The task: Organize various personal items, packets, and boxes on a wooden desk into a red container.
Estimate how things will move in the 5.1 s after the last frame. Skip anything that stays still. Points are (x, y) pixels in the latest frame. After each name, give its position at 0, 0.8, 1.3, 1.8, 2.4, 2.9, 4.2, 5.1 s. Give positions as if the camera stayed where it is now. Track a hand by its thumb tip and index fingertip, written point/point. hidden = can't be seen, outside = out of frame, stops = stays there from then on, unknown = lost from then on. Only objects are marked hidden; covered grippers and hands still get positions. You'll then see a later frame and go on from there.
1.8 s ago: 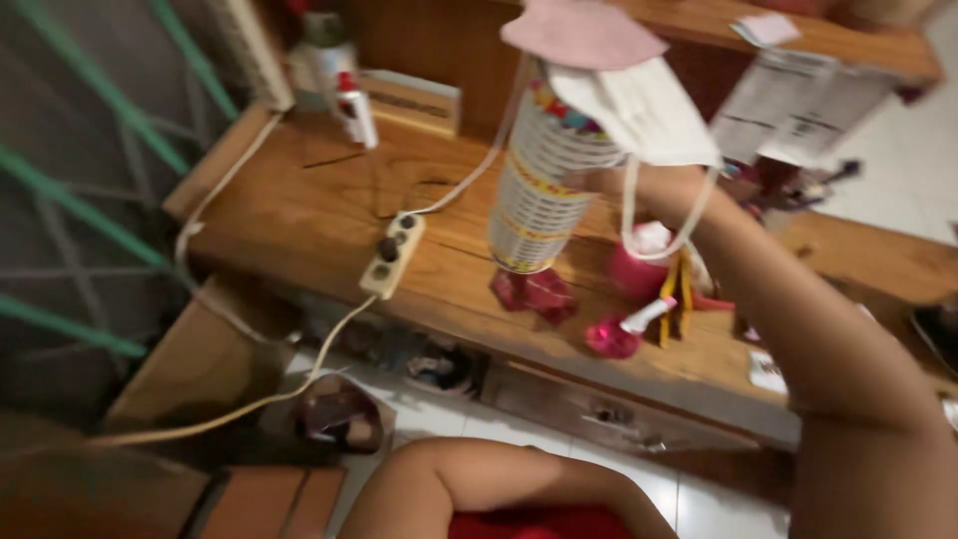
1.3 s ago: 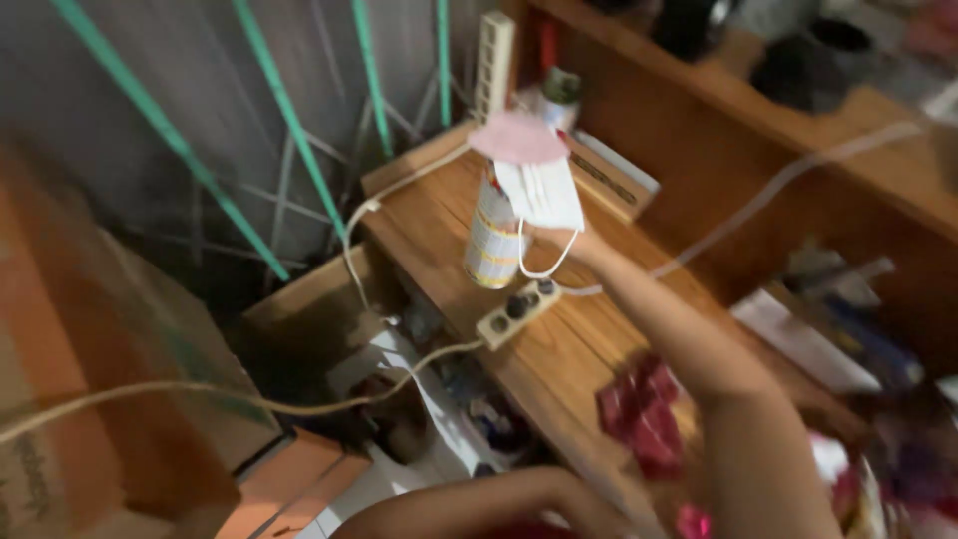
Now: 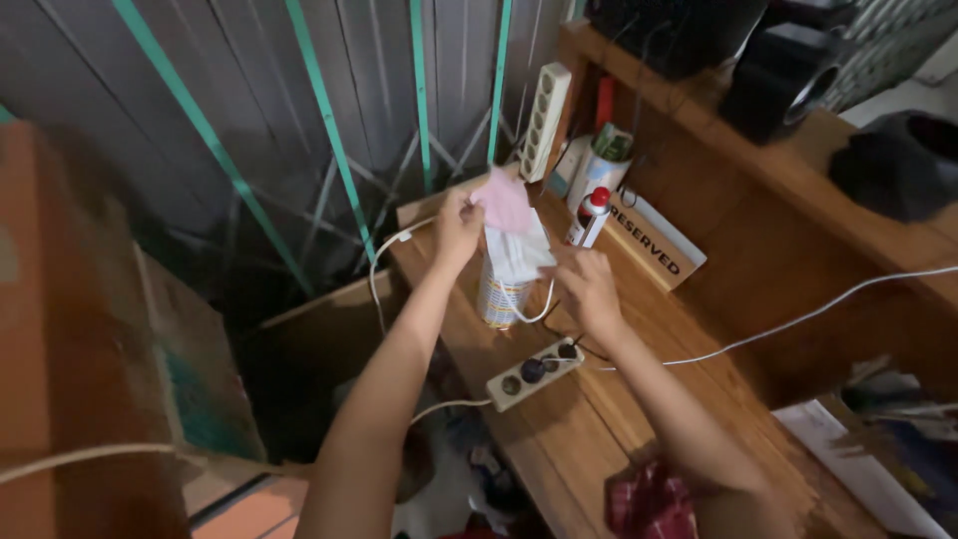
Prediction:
tall can with colorful printed label: (504, 292) (504, 292) (504, 292) (504, 292) (504, 292) (504, 292) (504, 292) (500, 265)
pink face mask: (501, 201) (363, 253) (384, 263) (370, 279) (351, 294) hidden hidden hidden
white patterned face mask: (519, 250) (405, 357) (405, 315) (393, 324) (362, 306) (387, 275) (380, 266) hidden
left hand: (483, 206)/(473, 202) (294, 283)/(332, 245) (375, 302)/(366, 257) (369, 314)/(360, 286) (363, 322)/(320, 315) (351, 233)/(351, 236) (364, 235)/(357, 234) (494, 312)/(469, 255)
right hand: (554, 282)/(546, 267) (427, 277)/(426, 269) (442, 262)/(449, 256) (427, 249)/(422, 218) (364, 283)/(356, 272) (391, 248)/(388, 246) (394, 228)/(395, 223) (535, 213)/(544, 208)

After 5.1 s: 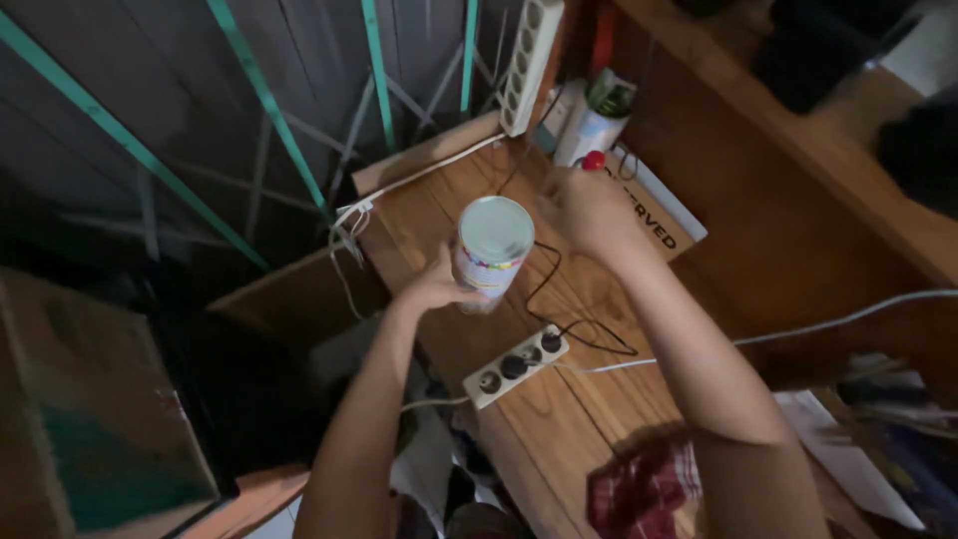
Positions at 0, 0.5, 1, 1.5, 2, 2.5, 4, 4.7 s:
tall can with colorful printed label: (489, 255) (462, 208) (464, 105) (534, 95) (545, 84) (544, 84) (569, 134) (569, 134)
small spray can with red cap: (593, 163) (593, 163) (593, 163) (568, 157) (568, 163) (573, 177) (585, 160) (585, 160)
thin black cable: (539, 292) (539, 292) (508, 183) (546, 198) (515, 262) stops
left hand: (483, 302)/(450, 236) (484, 244)/(421, 192) (481, 151)/(431, 100) (546, 129)/(508, 87) (552, 130)/(513, 87) (538, 139)/(509, 98) (708, 427)/(717, 404) outside
right hand: (533, 204)/(542, 196) (535, 200)/(538, 188) (523, 143)/(527, 129) (564, 132)/(554, 142) (552, 159)/(543, 161) (558, 188)/(604, 169) (818, 524)/(842, 529) outside

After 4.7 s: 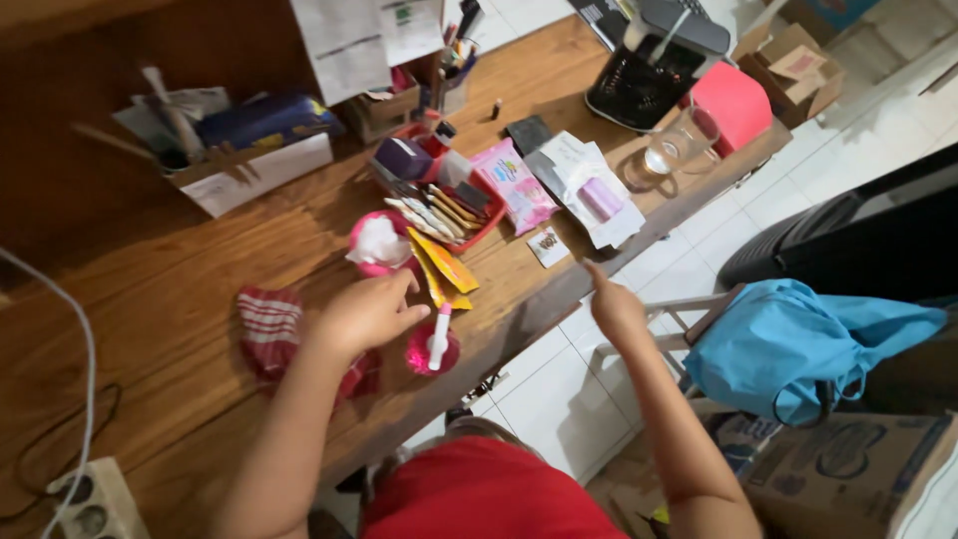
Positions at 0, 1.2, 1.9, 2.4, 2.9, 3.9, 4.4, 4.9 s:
white paper slip: hidden hidden outside outside (150, 323) outside outside outside
left hand: (425, 313)/(407, 295) (516, 326)/(503, 315) (480, 298)/(466, 288) (354, 315)/(345, 310) (146, 323)/(192, 312) outside outside (189, 445)/(176, 393)
right hand: (598, 289)/(592, 275) (553, 230)/(551, 206) (400, 56)/(394, 36) outside (190, 343)/(148, 345) outside outside (380, 294)/(373, 272)

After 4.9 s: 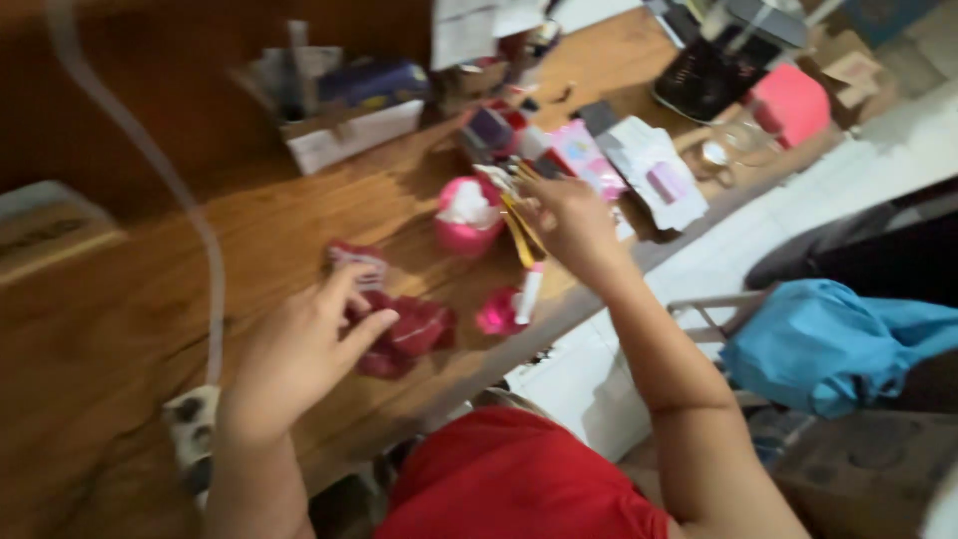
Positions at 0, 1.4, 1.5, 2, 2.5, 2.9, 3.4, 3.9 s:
small white card with red print: hidden (608, 217) (616, 213) (614, 222) (578, 209) (466, 248) (15, 447) outside
left hand: (392, 318)/(370, 279) (638, 286)/(617, 269) (642, 280)/(620, 264) (617, 231)/(600, 230) (563, 223)/(557, 236) (450, 260)/(450, 260) (36, 440)/(64, 433) (5, 402)/(12, 395)
right hand: (522, 216)/(518, 195) (604, 205)/(607, 209) (615, 201)/(605, 207) (613, 219)/(597, 217) (617, 212)/(606, 215) (536, 254)/(527, 253) (262, 346)/(248, 360) (79, 370)/(79, 377)

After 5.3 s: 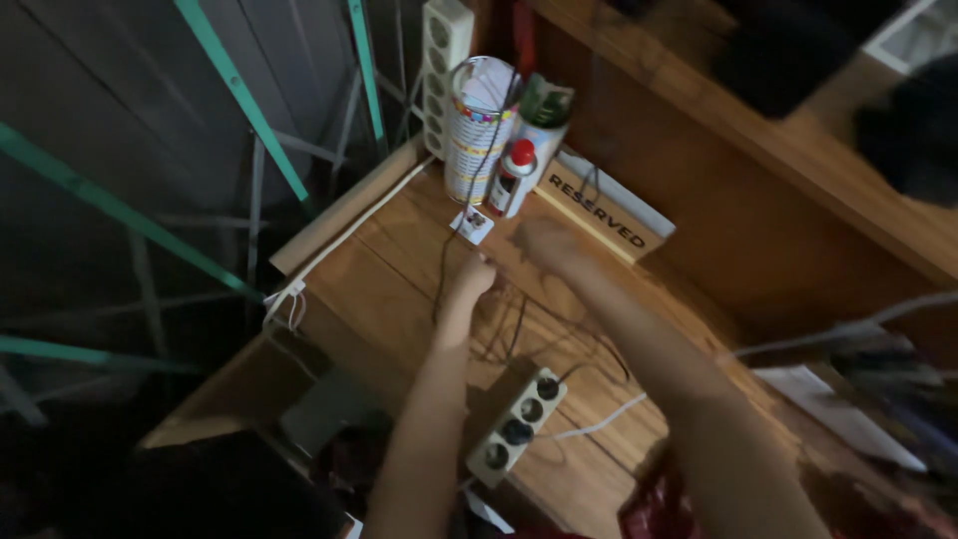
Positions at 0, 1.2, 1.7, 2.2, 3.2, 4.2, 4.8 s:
left hand: (498, 261)/(499, 255) outside/(813, 519) outside outside outside outside outside
right hand: (517, 249)/(516, 239) outside outside outside outside outside outside

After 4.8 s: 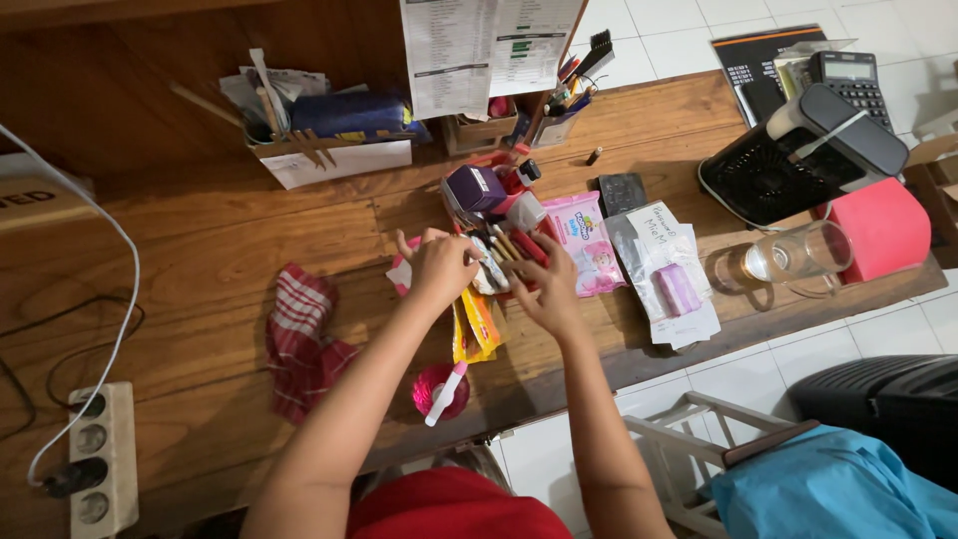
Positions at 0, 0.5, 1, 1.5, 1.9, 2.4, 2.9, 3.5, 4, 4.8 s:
purple box: (474, 189) (474, 189) (474, 189) (474, 189) (477, 180) (535, 123) (492, 142) (395, 277) (218, 354) (524, 403)
red checked cloth: (304, 344) (304, 344) (304, 344) (304, 344) (304, 344) (304, 344) (304, 344) (304, 344) (310, 323) (571, 407)
left hand: (478, 265)/(478, 258) (475, 262)/(473, 256) (475, 262)/(475, 257) (451, 254)/(439, 237) (416, 265)/(403, 240) (385, 268)/(372, 246) (393, 263)/(372, 239) (282, 370)/(312, 254) (78, 384)/(156, 332) (528, 417)/(533, 404)
right hand: (515, 276)/(517, 263) (504, 289)/(503, 271) (513, 280)/(514, 266) (525, 261)/(529, 241) (492, 194)/(463, 142) (523, 151)/(538, 95) (482, 179)/(497, 119) (367, 351)/(395, 278) (259, 394)/(247, 338) (535, 449)/(555, 460)

